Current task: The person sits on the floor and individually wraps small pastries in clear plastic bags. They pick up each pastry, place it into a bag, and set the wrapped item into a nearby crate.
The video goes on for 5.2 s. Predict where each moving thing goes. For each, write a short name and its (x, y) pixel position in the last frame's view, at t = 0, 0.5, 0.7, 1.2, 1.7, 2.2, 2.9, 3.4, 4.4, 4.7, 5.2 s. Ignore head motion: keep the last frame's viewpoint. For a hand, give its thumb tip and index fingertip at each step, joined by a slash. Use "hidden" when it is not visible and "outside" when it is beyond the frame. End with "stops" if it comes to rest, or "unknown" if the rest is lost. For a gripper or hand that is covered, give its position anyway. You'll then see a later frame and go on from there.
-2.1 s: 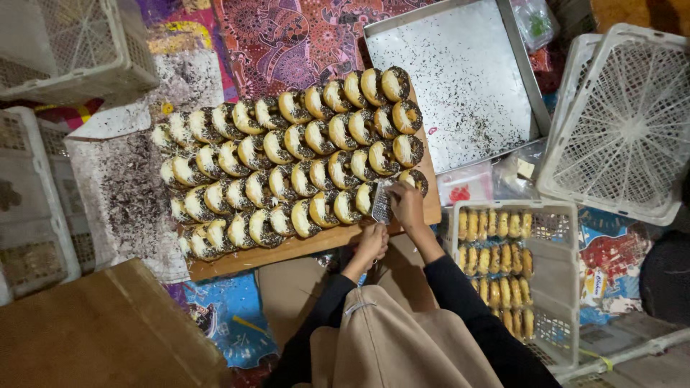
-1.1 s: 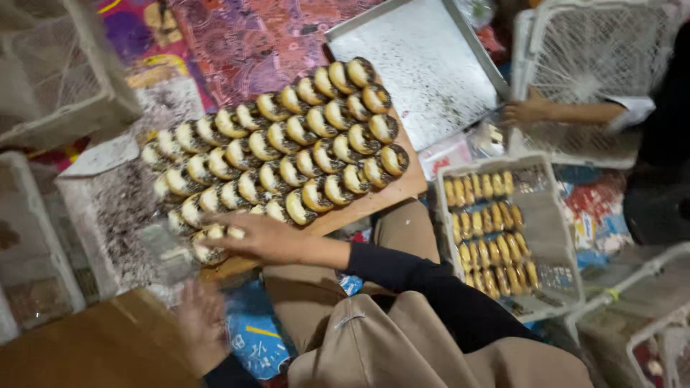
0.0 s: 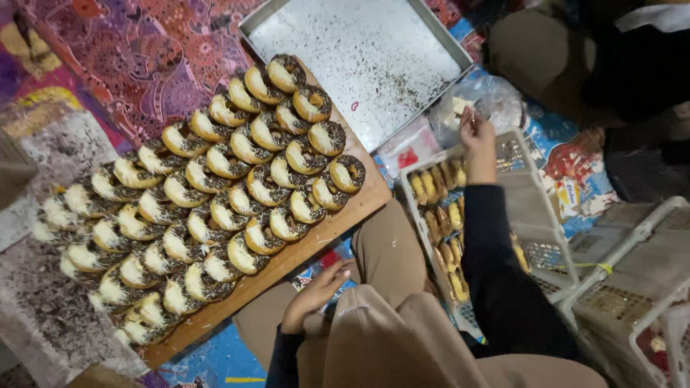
small piece of cheese: (461, 107) (453, 125) stops
stack of clear bags with red logo: (328, 261) (354, 268) (358, 269) (364, 268) (359, 283) (340, 281) stops
clear plastic bag with red logo: hidden hidden hidden hidden hidden hidden hidden hidden (338, 284) (354, 298) (342, 303)
left hand: (349, 274)/(354, 263) (359, 281)/(348, 276) (363, 275)/(347, 266) (366, 271)/(338, 273) (362, 317)/(350, 309) (346, 317)/(342, 310) (300, 345)/(293, 342) (312, 340)/(305, 334) (326, 282)/(313, 283) (349, 285)/(351, 277) (332, 287)/(343, 284)
right hand: (470, 95)/(463, 95) (500, 193)/(502, 191) (540, 248)/(540, 242) (480, 264)/(478, 255) (340, 265)/(331, 250) (321, 269)/(321, 256) (331, 262)/(327, 250) (333, 270)/(329, 260) (344, 269)/(345, 267) (350, 289)/(350, 281) (350, 313)/(345, 308)

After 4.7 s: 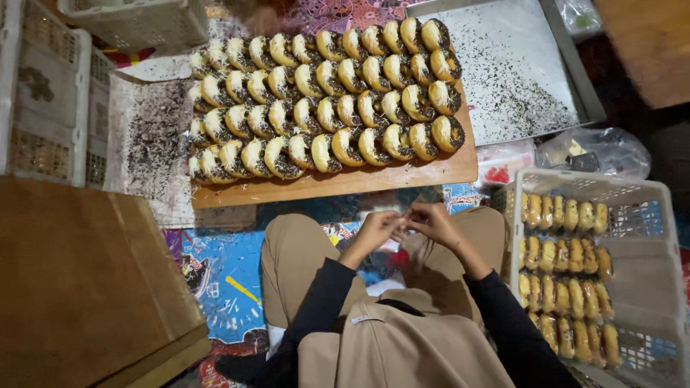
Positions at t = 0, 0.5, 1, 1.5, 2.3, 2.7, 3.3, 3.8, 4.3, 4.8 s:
chocolate and cheese donut: (447, 134) (447, 134) (447, 134) (447, 134) (447, 134) (453, 137) (463, 160) (392, 216) (372, 206) (382, 227)
clear plastic bag with red logo: (400, 239) (385, 236) (377, 213) (380, 228) (351, 192) (333, 215) (335, 226) (385, 212) (372, 207) (386, 225)
left hand: (404, 218)/(408, 216) (382, 213)/(395, 219) (364, 209)/(372, 208) (376, 219)/(376, 223) (335, 165)/(337, 163) (314, 194)/(325, 193) (312, 205)/(331, 203) (359, 203)/(372, 188) (357, 207)/(366, 167) (370, 217)/(367, 199)
right hand: (403, 224)/(406, 217) (389, 250)/(388, 239) (395, 233)/(389, 218) (383, 245)/(382, 234) (397, 197)/(394, 181) (445, 138)/(502, 114) (450, 157)/(518, 151) (388, 236)/(438, 181) (386, 227)/(442, 187) (397, 241)/(396, 195)

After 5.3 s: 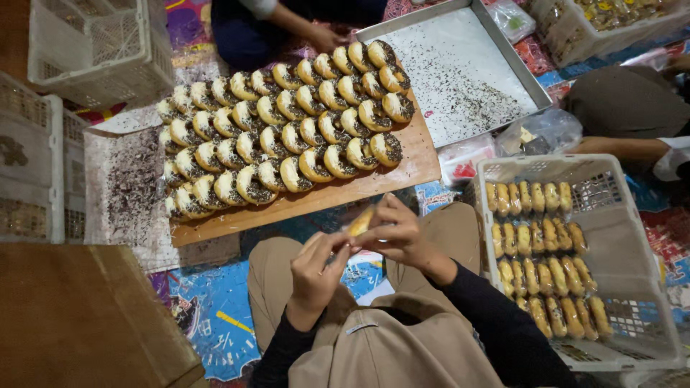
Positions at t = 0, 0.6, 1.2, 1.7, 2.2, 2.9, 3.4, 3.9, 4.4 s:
chocolate and cheese donut: (361, 223) (308, 243) (313, 230) (304, 228) stops
chocolate and cheese donut: (386, 149) (386, 149) (386, 149) (386, 149) (380, 150) (395, 162) (342, 226) (323, 227) (309, 226)
clear plastic bag with red logo: (359, 226) (308, 245) (313, 230) (304, 228) stops
clear plastic bag with red logo: hidden hidden hidden (357, 234) (302, 219) (295, 224) (319, 226) (314, 229) (298, 226)
left hand: (352, 246)/(348, 237) (285, 218)/(283, 221) (303, 229)/(297, 236) (378, 233)/(383, 224) (276, 209)/(282, 207) (267, 224)/(282, 217) (305, 227)/(302, 208) (291, 221)/(282, 196) (294, 235)/(300, 198)
right hand: (360, 252)/(357, 240) (332, 228)/(327, 212) (358, 221)/(361, 207) (375, 242)/(371, 229) (367, 160)/(401, 142) (382, 172)/(428, 138) (344, 245)/(363, 190) (328, 246)/(338, 187) (323, 235)/(349, 185)

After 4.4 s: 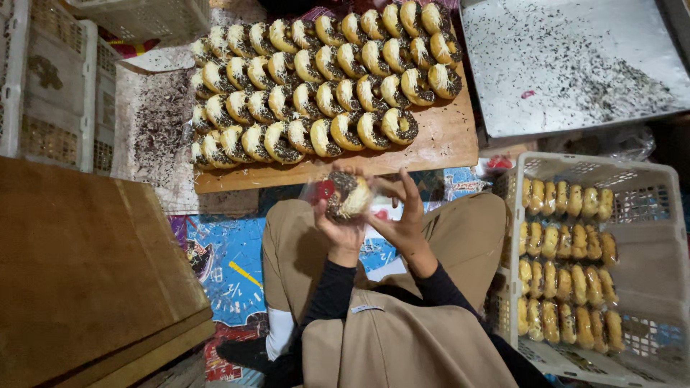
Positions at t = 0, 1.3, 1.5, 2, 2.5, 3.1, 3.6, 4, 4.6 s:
chocolate and cheese donut: (345, 196) (363, 220) (329, 230) (313, 252) (328, 198) stops
chocolate and cheese donut: (399, 126) (399, 126) (399, 126) (399, 126) (399, 126) (399, 126) (418, 121) (423, 123) (341, 188)
clear plastic bag with red logo: (336, 195) (365, 222) (331, 229) (314, 252) (328, 197) stops
clear plastic bag with red logo: hidden hidden hidden hidden (367, 191) (365, 201) (311, 189) (311, 191) (335, 185)
left hand: (332, 204)/(341, 166) (353, 234)/(352, 227) (314, 228)/(312, 226) (297, 257)/(295, 261) (321, 194)/(314, 192) (358, 201)/(356, 185) (295, 185)/(299, 180) (287, 188)/(299, 181) (327, 192)/(318, 159)
right hand: (361, 208)/(400, 160) (382, 232)/(381, 221) (428, 236)/(424, 208) (333, 250)/(335, 257) (374, 202)/(378, 202) (368, 226)/(370, 192) (415, 140)/(452, 113) (410, 135)/(459, 101) (358, 211)/(381, 159)

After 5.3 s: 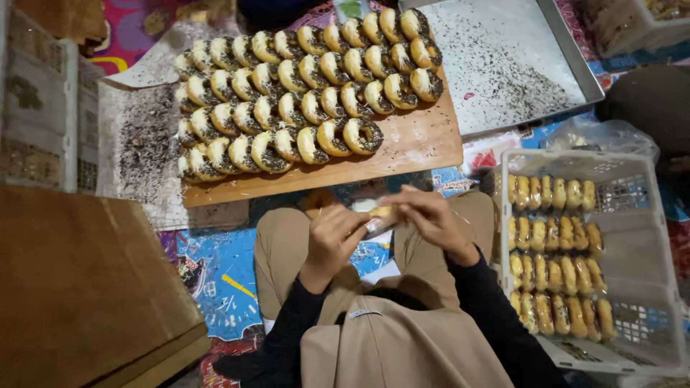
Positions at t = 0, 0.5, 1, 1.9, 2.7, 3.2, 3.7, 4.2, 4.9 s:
chocolate and cheese donut: (379, 216) (335, 222) (313, 241) (320, 196) stops
chocolate and cheese donut: (362, 136) (362, 136) (362, 136) (362, 136) (390, 129) (376, 176) (332, 192) (337, 192) (374, 188)
clear plastic bag with red logo: (376, 219) (337, 224) (313, 238) (320, 196) stops
clear plastic bag with red logo: hidden hidden hidden (383, 200) (282, 200) (302, 192) (319, 187) (329, 192) (371, 193)
left hand: (371, 223)/(365, 218) (326, 212)/(325, 215) (296, 253)/(292, 261) (399, 215)/(403, 210) (261, 194)/(276, 185) (281, 191)/(295, 178) (303, 194)/(309, 157) (332, 200)/(337, 180) (361, 213)/(358, 207)
right hand: (392, 214)/(385, 191) (422, 219)/(414, 187) (331, 244)/(332, 251) (388, 217)/(382, 201) (390, 146)/(424, 115) (374, 185)/(426, 139) (339, 215)/(369, 159) (359, 200)/(384, 162) (374, 215)/(371, 204)

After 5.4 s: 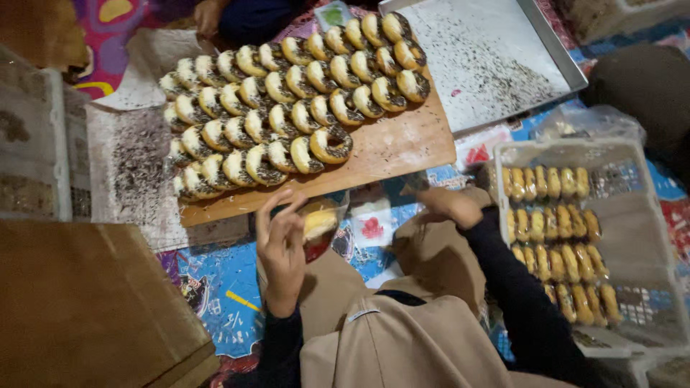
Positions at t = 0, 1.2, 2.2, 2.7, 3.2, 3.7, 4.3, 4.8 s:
chocolate and cheese donut: hidden hidden hidden (341, 218) (489, 213) (592, 170) (591, 179) (590, 184)
chocolate and cheese donut: hidden (326, 216) (557, 182) (534, 204) (509, 228) (563, 171) (561, 180) (561, 180)
chocolate and cheese donut: (316, 226) (388, 232) (533, 185) (525, 174) stops
clear plastic bag with red logo: hidden hidden hidden (341, 218) (489, 213) (592, 170) (594, 179) (590, 184)
clear plastic bag with red logo: hidden (326, 216) (557, 182) (534, 204) (509, 228) (563, 171) (561, 180) (561, 180)
clear plastic bag with red logo: (317, 232) (388, 235) (533, 187) (525, 175) stops
left hand: (303, 219)/(301, 216) (340, 224)/(325, 205) (340, 227)/(324, 202) (355, 233)/(335, 202) (420, 212)/(450, 220) (326, 214)/(349, 215) (300, 229)/(321, 225) (321, 249)/(336, 244)
right hand: (394, 215)/(379, 182) (392, 238)/(397, 216) (544, 171)/(559, 167) (530, 158)/(545, 151) (522, 227)/(523, 209) (600, 152)/(603, 172) (619, 176)/(626, 181) (376, 220)/(376, 209)

